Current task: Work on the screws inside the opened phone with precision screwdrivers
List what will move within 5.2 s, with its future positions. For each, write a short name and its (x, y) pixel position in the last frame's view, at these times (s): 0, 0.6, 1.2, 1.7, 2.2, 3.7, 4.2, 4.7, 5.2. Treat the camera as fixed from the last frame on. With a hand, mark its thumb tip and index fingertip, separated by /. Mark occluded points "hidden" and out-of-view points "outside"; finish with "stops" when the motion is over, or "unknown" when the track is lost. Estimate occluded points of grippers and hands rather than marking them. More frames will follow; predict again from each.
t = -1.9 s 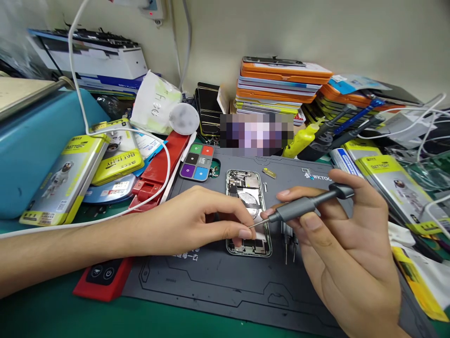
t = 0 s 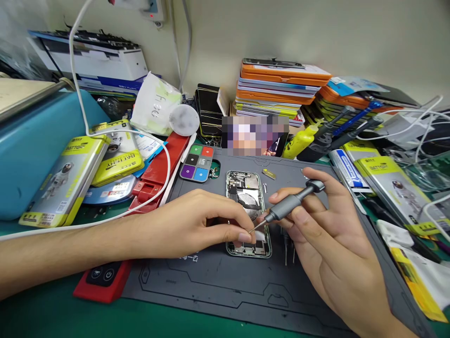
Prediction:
gray precision screwdriver: (288, 205) (286, 206) (284, 207) (287, 208) (289, 225) (248, 251) (250, 250) (252, 248) (253, 247)
left hand: (254, 239)/(253, 243) (254, 241)/(253, 245) (253, 242)/(253, 248) (250, 238)/(246, 244) (243, 203)/(230, 221) (243, 224)/(233, 228) (246, 205)/(233, 223) (245, 207)/(218, 221) (245, 206)/(219, 223)
right hand: (295, 202)/(304, 169) (293, 202)/(304, 169) (292, 203)/(299, 169) (297, 202)/(303, 167) (282, 233)/(315, 180) (272, 260)/(243, 240) (273, 262)/(247, 240) (270, 258)/(250, 234) (271, 257)/(251, 232)

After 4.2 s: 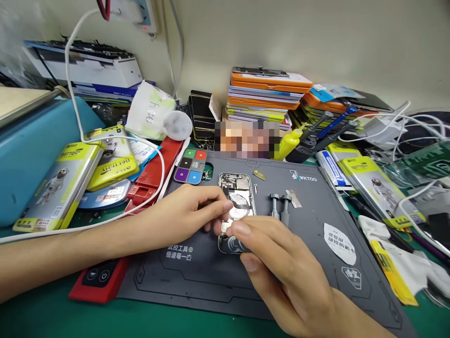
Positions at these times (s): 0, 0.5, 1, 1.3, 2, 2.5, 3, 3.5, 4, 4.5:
gray precision screwdriver: (236, 244) (238, 242) (239, 241) (239, 241) (239, 239) (240, 236) (241, 236) (241, 234) (243, 231) (243, 229)
left hand: (235, 204)/(224, 221) (234, 206)/(210, 221) (234, 205)/(210, 222) (234, 202)/(211, 217) (235, 205)/(212, 220) (233, 210)/(213, 224) (235, 216)/(210, 227) (232, 212)/(210, 224) (236, 213)/(211, 225) (233, 192)/(218, 210)
right hand: (258, 255)/(231, 234) (256, 252)/(234, 228) (256, 251)/(234, 226) (257, 250)/(236, 224) (254, 250)/(238, 221) (251, 250)/(236, 219) (252, 248)/(238, 216) (250, 246)/(241, 209) (248, 246)/(241, 206) (247, 249)/(253, 203)

